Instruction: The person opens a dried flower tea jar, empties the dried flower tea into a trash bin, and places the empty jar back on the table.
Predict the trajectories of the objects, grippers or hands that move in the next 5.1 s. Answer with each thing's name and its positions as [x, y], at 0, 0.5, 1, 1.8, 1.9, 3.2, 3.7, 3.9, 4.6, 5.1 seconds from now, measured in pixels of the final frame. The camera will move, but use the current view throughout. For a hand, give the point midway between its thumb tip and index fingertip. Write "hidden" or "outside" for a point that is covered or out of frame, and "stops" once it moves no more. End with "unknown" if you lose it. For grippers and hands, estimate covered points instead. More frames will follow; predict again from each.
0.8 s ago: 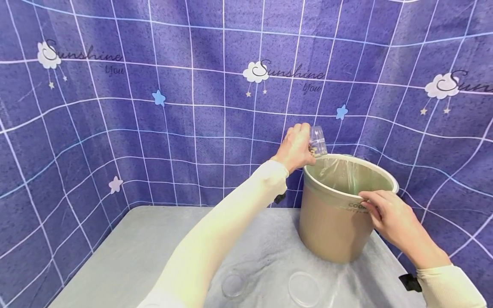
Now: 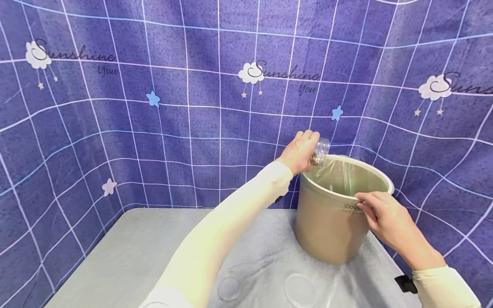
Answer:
clear plastic tea jar: [318, 151] [322, 152] [323, 160] [322, 167] [323, 167] [326, 172] [329, 173] [329, 173] [325, 168] [323, 163]
left hand: [308, 153] [313, 150] [313, 153] [321, 154] [324, 154] [329, 162] [332, 163] [331, 162] [328, 152] [319, 148]

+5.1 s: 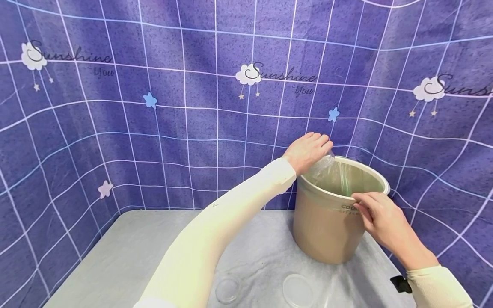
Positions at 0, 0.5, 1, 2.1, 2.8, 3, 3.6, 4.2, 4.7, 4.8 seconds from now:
clear plastic tea jar: [320, 164] [318, 159] [320, 152] [315, 146] [310, 153] [309, 154] [300, 164] [288, 180] [283, 191] [283, 195]
left hand: [316, 149] [306, 147] [306, 144] [300, 145] [297, 153] [297, 154] [291, 166] [284, 182] [278, 193] [279, 197]

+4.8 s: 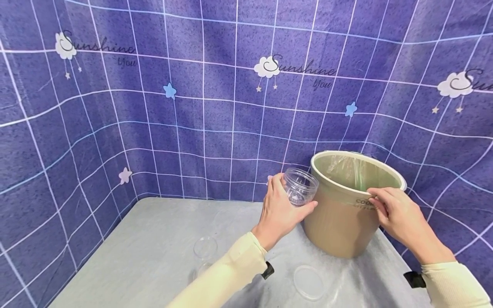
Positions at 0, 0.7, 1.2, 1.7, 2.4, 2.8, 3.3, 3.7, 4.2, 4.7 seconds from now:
clear plastic tea jar: [299, 187] [294, 203] [290, 213] [285, 226] [281, 235] [281, 241] [282, 246] [280, 249] [280, 252] [281, 259]
left hand: [295, 189] [291, 204] [286, 214] [280, 224] [276, 232] [275, 238] [277, 243] [275, 247] [274, 251] [275, 259]
right hand: [366, 197] [365, 197] [365, 196] [365, 195] [366, 196] [371, 196] [367, 208] [354, 222] [343, 239] [340, 242]

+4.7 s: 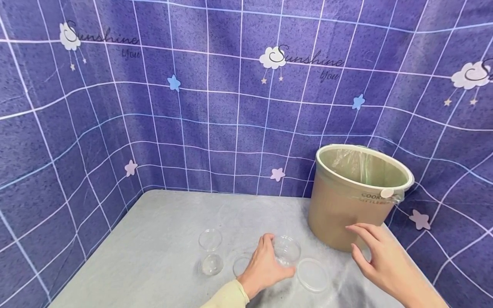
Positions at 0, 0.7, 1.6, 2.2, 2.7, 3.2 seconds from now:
clear plastic tea jar: [285, 252] [286, 261] stops
left hand: [279, 252] [281, 261] [280, 265] [280, 260] [279, 254] [277, 246]

